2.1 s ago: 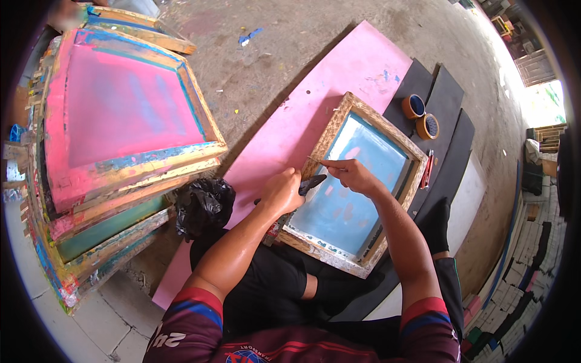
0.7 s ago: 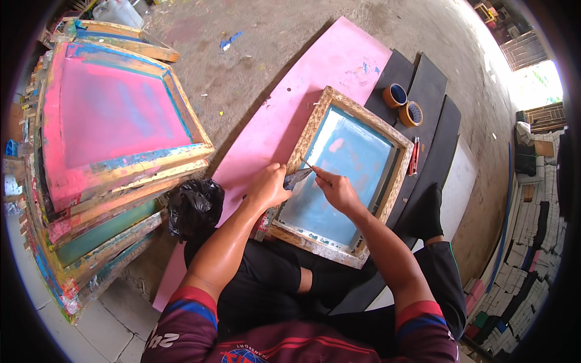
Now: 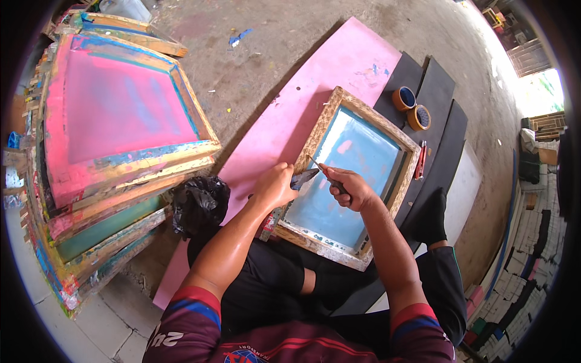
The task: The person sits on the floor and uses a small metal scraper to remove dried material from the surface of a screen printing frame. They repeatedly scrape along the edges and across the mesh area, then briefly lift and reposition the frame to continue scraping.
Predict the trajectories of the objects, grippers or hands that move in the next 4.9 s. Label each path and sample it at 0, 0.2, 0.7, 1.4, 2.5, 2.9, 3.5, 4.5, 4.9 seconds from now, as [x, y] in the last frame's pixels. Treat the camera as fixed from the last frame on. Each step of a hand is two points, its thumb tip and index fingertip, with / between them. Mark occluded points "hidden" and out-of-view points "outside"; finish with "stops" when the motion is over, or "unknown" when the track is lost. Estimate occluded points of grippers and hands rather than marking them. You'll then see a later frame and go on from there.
thin metal scraper tool: [325, 172] [323, 170] [319, 168] [317, 168] [323, 174] [316, 173] [312, 172] [318, 171] [316, 171]
left hand: [295, 193]/[289, 168] [296, 193]/[290, 168] [291, 198]/[286, 183] [287, 196]/[284, 187] stops
right hand: [329, 170]/[319, 167] [326, 179]/[323, 168] [324, 181]/[320, 168] [322, 182]/[320, 168] [327, 171]/[317, 169] [322, 186]/[320, 174] [319, 186]/[315, 173] [324, 185]/[321, 172] [323, 184]/[319, 171]

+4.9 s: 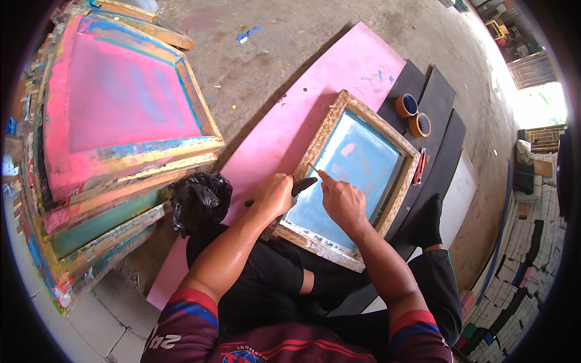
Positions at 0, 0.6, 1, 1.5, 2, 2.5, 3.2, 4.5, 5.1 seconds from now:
thin metal scraper tool: [319, 172] [318, 173] [318, 173] [319, 173] [318, 175] [316, 174] [317, 175] [311, 182] [327, 187]
dark metal pliers: [300, 186] [301, 187] [301, 188] [300, 187] [300, 187] [301, 187] [301, 187] [273, 179] [273, 184]
left hand: [288, 195]/[286, 189] [287, 194]/[286, 189] [287, 196]/[284, 191] [287, 193]/[286, 190] [287, 193]/[286, 187] [288, 195]/[287, 190] [289, 199]/[284, 189] [281, 196]/[271, 190] [278, 195]/[267, 187]
right hand: [325, 186]/[321, 173] [322, 185]/[319, 172] [321, 184]/[318, 172] [325, 183]/[321, 174] [326, 188]/[322, 175] [322, 191]/[319, 179] [321, 186]/[318, 174] [308, 190]/[310, 175] [328, 201]/[329, 184]

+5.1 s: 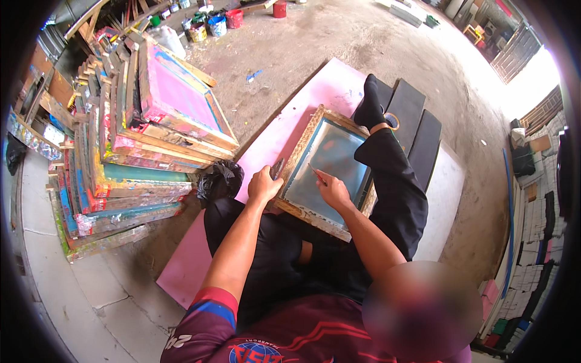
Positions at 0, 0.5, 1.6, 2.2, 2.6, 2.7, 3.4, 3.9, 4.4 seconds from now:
thin metal scraper tool: [316, 172] [308, 171] [304, 170] stops
dark metal pliers: [275, 171] [278, 185] [287, 194] [282, 191] stops
left hand: [279, 178]/[271, 174] [280, 190]/[273, 180] [283, 199]/[278, 190] [281, 195]/[276, 189] stops
right hand: [318, 182]/[318, 171] [312, 181]/[309, 171] [309, 182]/[306, 173] [311, 178]/[307, 170] [309, 172]/[305, 168] [309, 168]/[303, 168] [311, 178]/[306, 168] stops

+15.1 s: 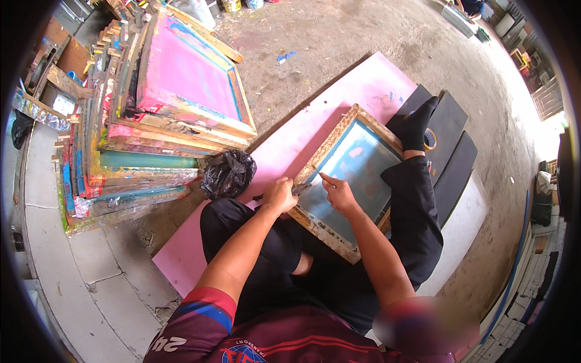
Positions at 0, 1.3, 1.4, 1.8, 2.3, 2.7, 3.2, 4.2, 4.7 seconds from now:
thin metal scraper tool: [322, 176] [312, 184] [311, 184] [310, 185] [311, 183] [313, 183] [312, 182] [315, 184] [315, 187]
right hand: [325, 181]/[322, 175] [316, 198]/[315, 187] [315, 197]/[314, 186] [315, 195]/[314, 186] [315, 190]/[314, 181] [317, 193]/[315, 183] [316, 198]/[314, 184] [317, 189]/[317, 179] [318, 186]/[311, 195]

